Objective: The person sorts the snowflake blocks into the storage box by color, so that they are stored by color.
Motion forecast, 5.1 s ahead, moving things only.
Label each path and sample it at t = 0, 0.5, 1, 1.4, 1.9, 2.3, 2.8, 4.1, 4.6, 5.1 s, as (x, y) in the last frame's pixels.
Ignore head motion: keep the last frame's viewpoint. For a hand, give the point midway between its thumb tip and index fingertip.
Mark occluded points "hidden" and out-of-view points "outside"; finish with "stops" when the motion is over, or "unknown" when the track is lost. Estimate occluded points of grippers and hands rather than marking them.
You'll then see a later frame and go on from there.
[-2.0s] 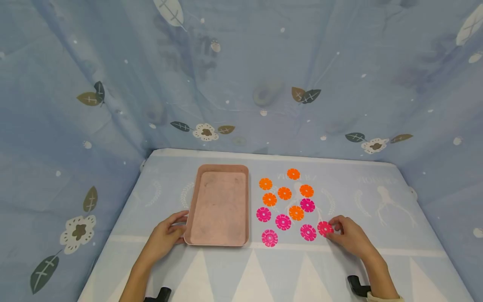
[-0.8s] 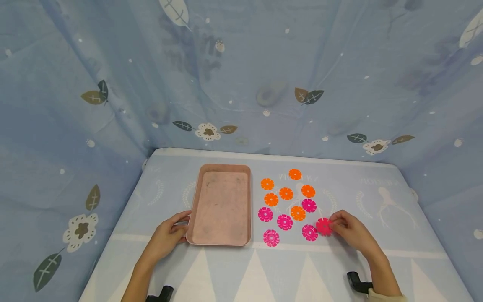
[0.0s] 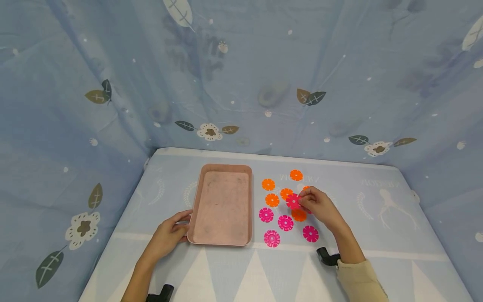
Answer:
reddish-pink snowflake block: (294, 201) (269, 184) (236, 170) (218, 170) (212, 177) stops
right hand: (298, 199) (272, 181) (239, 168) (220, 169) (215, 175) (215, 177) (223, 173) (300, 208) (310, 226) (310, 233)

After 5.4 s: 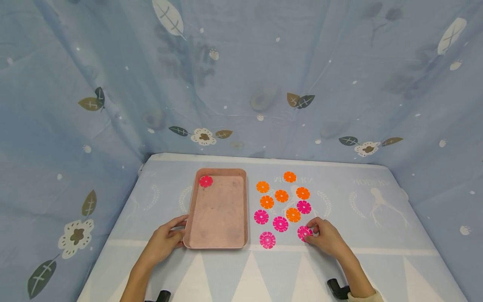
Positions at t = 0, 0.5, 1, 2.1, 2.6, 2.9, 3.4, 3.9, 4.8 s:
magenta snowflake block: (305, 233) (306, 234) (306, 235) (270, 202) (251, 182) (234, 170) (219, 176) (218, 181) (219, 183)
right hand: (305, 234) (307, 234) (308, 231) (274, 199) (253, 179) (238, 168) (221, 175) (221, 178) (243, 170)

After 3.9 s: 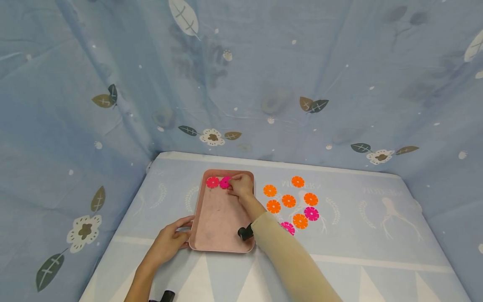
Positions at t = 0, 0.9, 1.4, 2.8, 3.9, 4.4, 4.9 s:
right hand: (228, 180) (252, 173) (281, 188) (314, 212) (316, 214) (318, 211) (313, 207)

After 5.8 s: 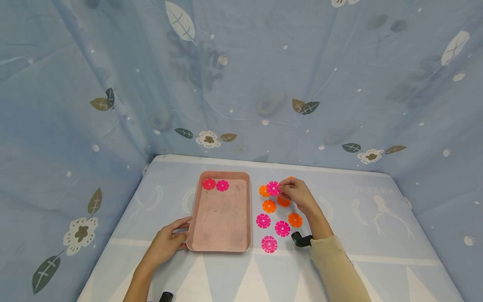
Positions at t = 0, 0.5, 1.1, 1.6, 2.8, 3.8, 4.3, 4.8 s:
magenta snowflake block: (274, 189) (250, 177) (235, 181) (235, 187) stops
right hand: (278, 186) (253, 175) (238, 179) (238, 180) (281, 191) (284, 224) (281, 227) (285, 226)

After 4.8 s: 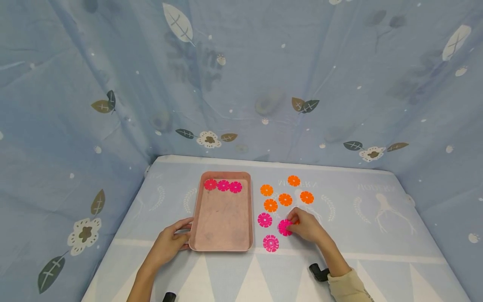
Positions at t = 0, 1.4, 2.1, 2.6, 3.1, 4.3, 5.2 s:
magenta snowflake block: (285, 227) (260, 198) (222, 187) (211, 198) stops
right hand: (286, 225) (262, 194) (223, 183) (212, 193) (217, 188) (263, 209) (262, 220)

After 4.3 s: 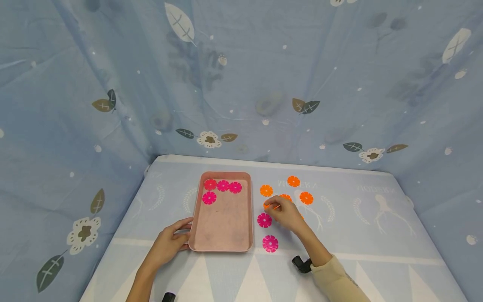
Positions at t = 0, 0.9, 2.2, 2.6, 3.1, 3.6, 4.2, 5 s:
magenta snowflake block: (264, 220) (264, 220) (265, 219) (260, 209) (238, 192) (223, 193) (223, 198) (223, 199)
right hand: (263, 209) (261, 220) (265, 213) (260, 203) (238, 187) (223, 188) (224, 192) (243, 191)

